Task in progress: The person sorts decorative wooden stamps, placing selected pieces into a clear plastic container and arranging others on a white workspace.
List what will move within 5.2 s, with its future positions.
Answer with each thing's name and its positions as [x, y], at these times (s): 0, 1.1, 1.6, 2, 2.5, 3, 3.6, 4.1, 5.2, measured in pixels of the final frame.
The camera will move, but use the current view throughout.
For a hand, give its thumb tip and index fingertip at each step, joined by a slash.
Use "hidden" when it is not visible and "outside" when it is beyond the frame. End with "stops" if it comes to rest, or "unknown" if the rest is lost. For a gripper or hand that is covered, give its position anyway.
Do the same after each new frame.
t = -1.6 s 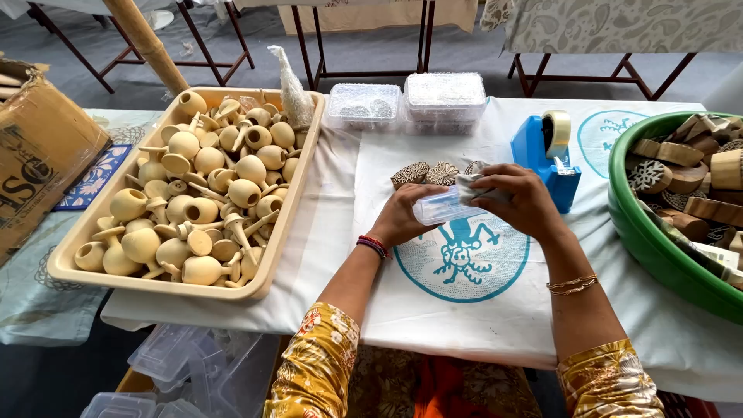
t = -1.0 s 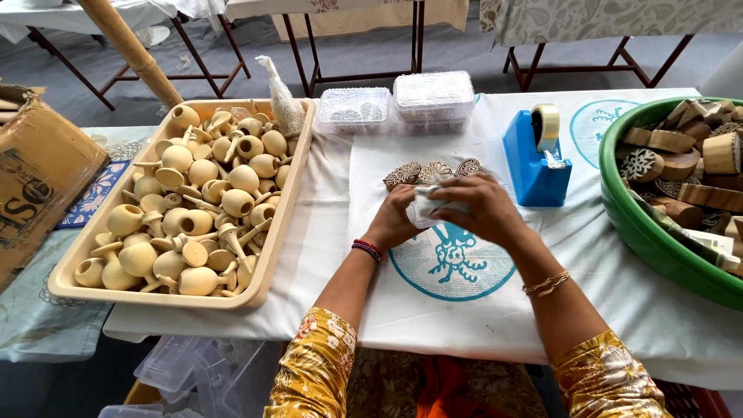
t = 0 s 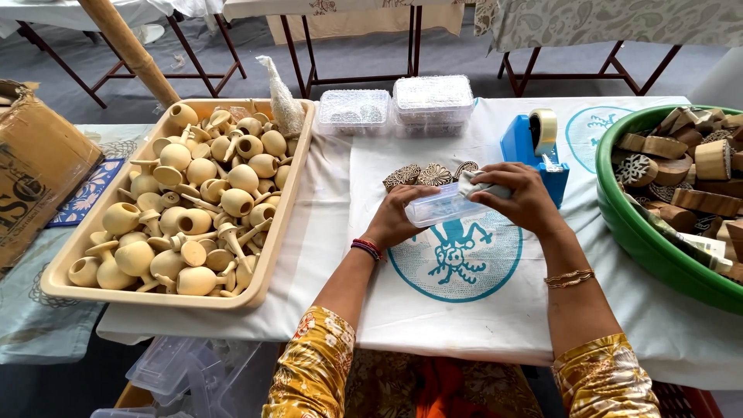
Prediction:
clear plastic hinged box: [448, 206] [440, 209] [449, 204] [457, 201] [453, 205] [442, 209] [447, 171] [460, 180] [451, 215]
small grey wiping cloth: [476, 185] [431, 204] [478, 184] [419, 209] [478, 183] [440, 197] [504, 180] [514, 177] [465, 194]
left hand: [437, 225]/[440, 192] [436, 222]/[435, 196] [439, 227]/[441, 191] [438, 224]/[436, 201] [441, 227]/[443, 193] [439, 225]/[437, 193] [431, 203]/[423, 170] [436, 220]/[397, 148] [446, 227]/[449, 199]
right hand: [471, 201]/[473, 185] [433, 219]/[426, 201] [475, 200]/[471, 184] [423, 219]/[413, 206] [475, 200]/[471, 185] [442, 214]/[437, 200] [511, 162]/[493, 151] [485, 189]/[498, 150] [467, 186]/[466, 187]

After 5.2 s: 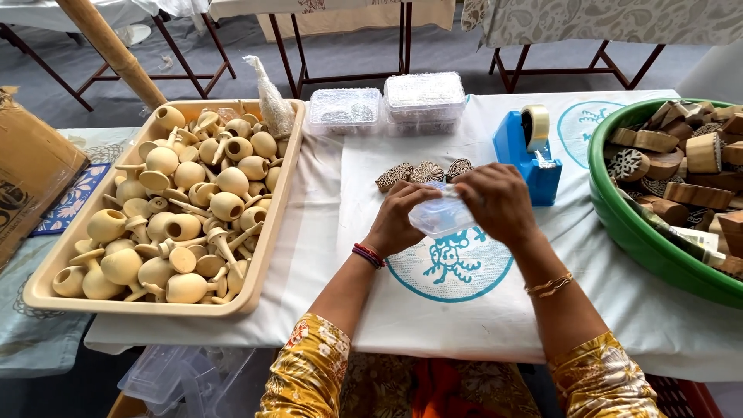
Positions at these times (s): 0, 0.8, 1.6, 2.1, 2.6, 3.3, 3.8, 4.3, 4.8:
clear plastic hinged box: [442, 212] [434, 195] [428, 215] [437, 196] [454, 201] [356, 167] [372, 170] [376, 173] [384, 177]
small grey wiping cloth: [455, 190] hidden [432, 189] [412, 204] [401, 202] [467, 176] [500, 179] [499, 186] [482, 184]
heart-shaped carved wooden stamp: [460, 170] [460, 170] [460, 170] [460, 170] [460, 170] [455, 166] [478, 158] [481, 177] [461, 194]
left hand: [438, 224]/[440, 196] [432, 224]/[435, 204] [434, 227]/[435, 195] [432, 225]/[432, 200] [431, 222]/[437, 196] [355, 164]/[337, 154] [367, 168]/[354, 162] [374, 171]/[361, 164] [372, 168]/[352, 151]
right hand: [457, 183]/[457, 183] [411, 223]/[405, 203] [438, 193]/[440, 179] [413, 216]/[408, 198] [400, 226]/[399, 206] [457, 180]/[465, 152] [498, 146]/[482, 158] [482, 197]/[481, 162] [464, 192]/[472, 169]

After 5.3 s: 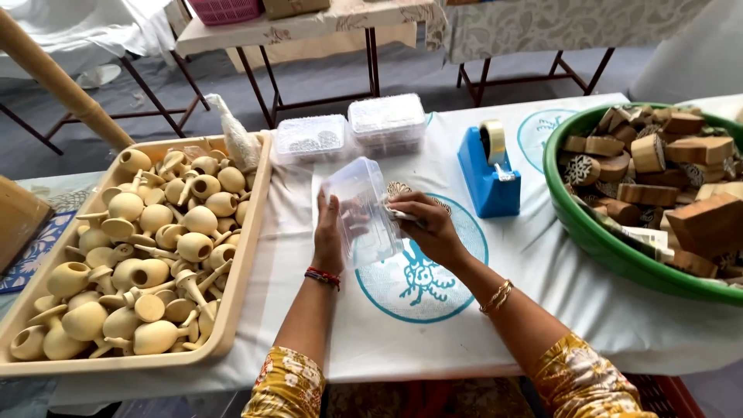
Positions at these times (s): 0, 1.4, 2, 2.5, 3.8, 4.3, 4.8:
clear plastic hinged box: [362, 212] [376, 219] [364, 211] [361, 213] [384, 229] [376, 218] [356, 207]
small grey wiping cloth: [401, 214] [412, 194] [438, 183] [403, 204] [419, 194] [406, 202] [395, 211]
left hand: [333, 196]/[327, 180] [355, 202]/[353, 188] [340, 195]/[338, 183] [334, 194]/[333, 176] [362, 200]/[371, 189] [348, 194]/[354, 181] [325, 191]/[327, 178]
right hand: [395, 225]/[387, 210] [407, 199]/[405, 192] [439, 183]/[457, 152] [397, 213]/[394, 204] [418, 190]/[418, 185] [406, 197]/[402, 192] [394, 213]/[391, 205]

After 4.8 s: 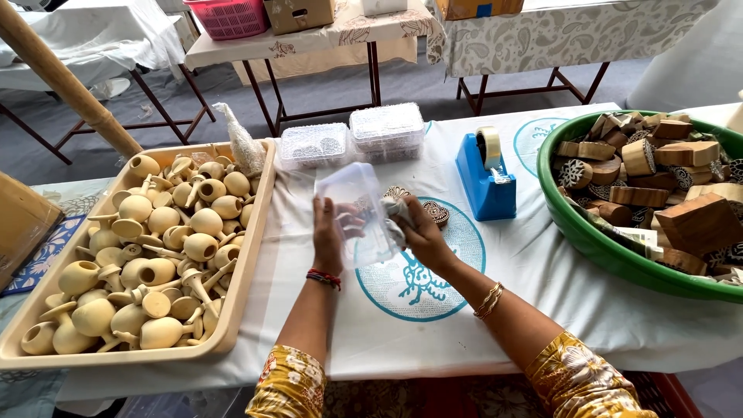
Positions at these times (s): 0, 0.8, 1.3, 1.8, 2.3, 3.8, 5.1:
clear plastic hinged box: [358, 215] [355, 218] [392, 245] [364, 218] [423, 193] [398, 222] [381, 206]
small grey wiping cloth: [396, 218] [396, 222] [429, 195] [397, 221] [442, 215] [446, 207] [402, 233]
left hand: [328, 198]/[330, 187] [327, 200]/[331, 188] [373, 211]/[386, 204] [332, 200]/[343, 191] [416, 258]/[385, 189] [350, 215]/[344, 187] [339, 200]/[357, 205]
right hand: [395, 220]/[392, 213] [393, 226]/[390, 215] [432, 189]/[431, 191] [394, 225]/[391, 207] [452, 177]/[463, 167] [424, 212]/[434, 202] [392, 231]/[400, 215]

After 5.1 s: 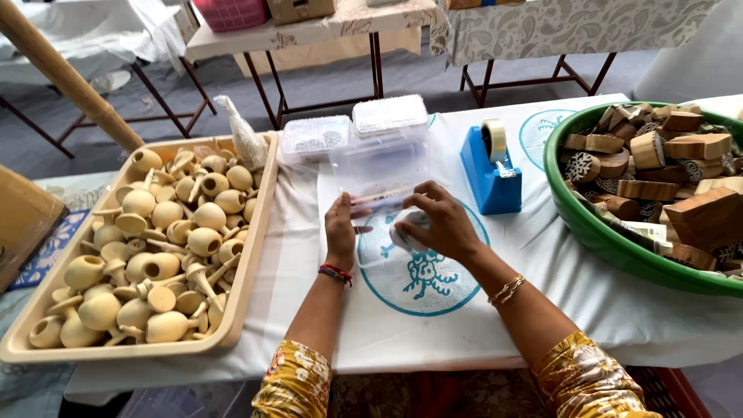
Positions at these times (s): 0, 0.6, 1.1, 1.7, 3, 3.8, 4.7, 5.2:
clear plastic hinged box: [385, 200] [393, 199] [392, 197] [393, 202] [399, 203] [396, 204] [401, 207] [383, 201]
small grey wiping cloth: [407, 228] hidden hidden hidden [394, 228] hidden hidden [407, 212]
left hand: [344, 194]/[362, 199] [349, 197]/[373, 204] [353, 198]/[375, 201] [350, 200]/[371, 208] [357, 200]/[377, 208] [355, 198]/[375, 207] [359, 199]/[380, 211] [341, 196]/[363, 204]
right hand: [398, 226]/[406, 210] [380, 245]/[368, 237] [399, 228]/[398, 212] [376, 265]/[365, 261] [389, 231]/[394, 225] [398, 230]/[399, 231] [377, 286]/[384, 271] [393, 230]/[401, 209]

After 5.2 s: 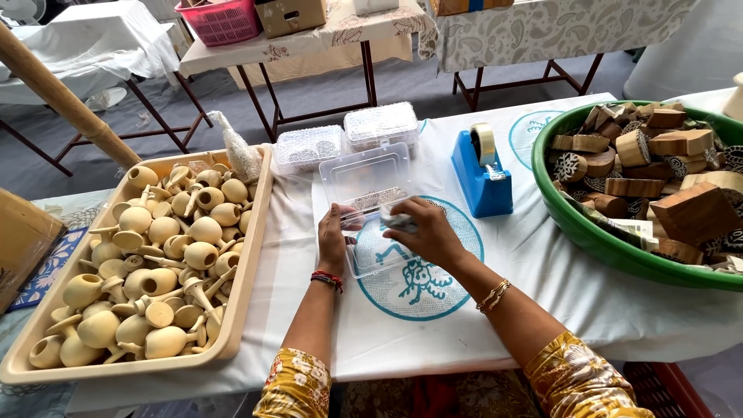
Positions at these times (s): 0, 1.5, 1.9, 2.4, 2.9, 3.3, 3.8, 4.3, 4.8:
clear plastic hinged box: [374, 207] [367, 203] [366, 202] [383, 209] [359, 199] [353, 198] [365, 200] [367, 200] [387, 206]
small grey wiping cloth: [397, 217] [371, 259] [387, 219] [363, 247] [390, 211] [370, 240] [384, 231] [380, 221] [366, 235]
left hand: [332, 204]/[354, 211] [322, 202]/[344, 208] [322, 201]/[345, 208] [337, 204]/[361, 214] [313, 201]/[337, 206] [309, 201]/[332, 203] [322, 201]/[345, 206] [323, 201]/[347, 207] [340, 204]/[364, 214]
right hand: [384, 235]/[391, 214] [365, 281]/[360, 264] [372, 246]/[385, 213] [361, 261]/[353, 235] [379, 233]/[393, 214] [362, 255]/[378, 249] [401, 224]/[395, 212] [382, 231]/[381, 215] [371, 242]/[361, 230]

